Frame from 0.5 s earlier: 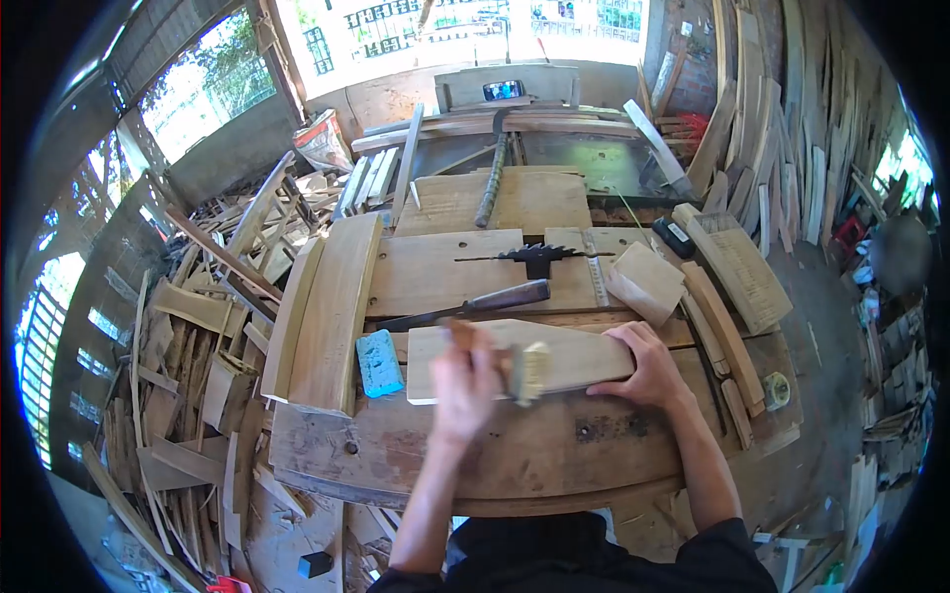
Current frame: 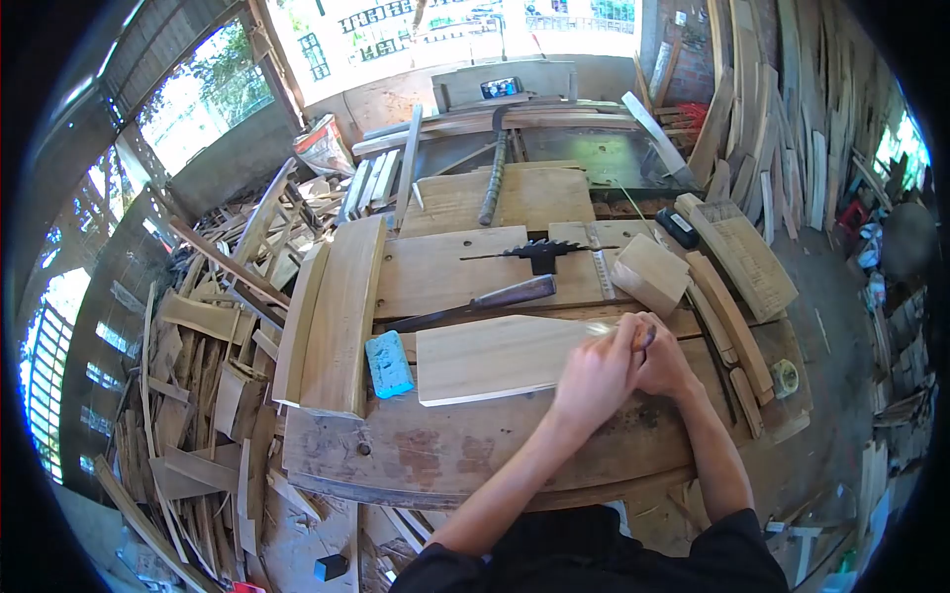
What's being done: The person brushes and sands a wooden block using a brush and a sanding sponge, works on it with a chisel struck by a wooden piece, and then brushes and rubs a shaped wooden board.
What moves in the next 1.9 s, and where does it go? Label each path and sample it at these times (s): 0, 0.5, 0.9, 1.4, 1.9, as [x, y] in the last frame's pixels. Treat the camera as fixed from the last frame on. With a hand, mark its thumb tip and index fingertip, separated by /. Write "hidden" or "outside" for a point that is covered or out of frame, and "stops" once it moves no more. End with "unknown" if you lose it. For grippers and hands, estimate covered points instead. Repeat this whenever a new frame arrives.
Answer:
wooden-handled brush with pale bristles: [635, 338] [426, 337] [631, 321] [434, 340] [623, 313]
left hand: [632, 337]/[625, 329] [413, 306]/[418, 316] [632, 322]/[626, 312] [419, 314]/[422, 326] [625, 312]/[616, 310]

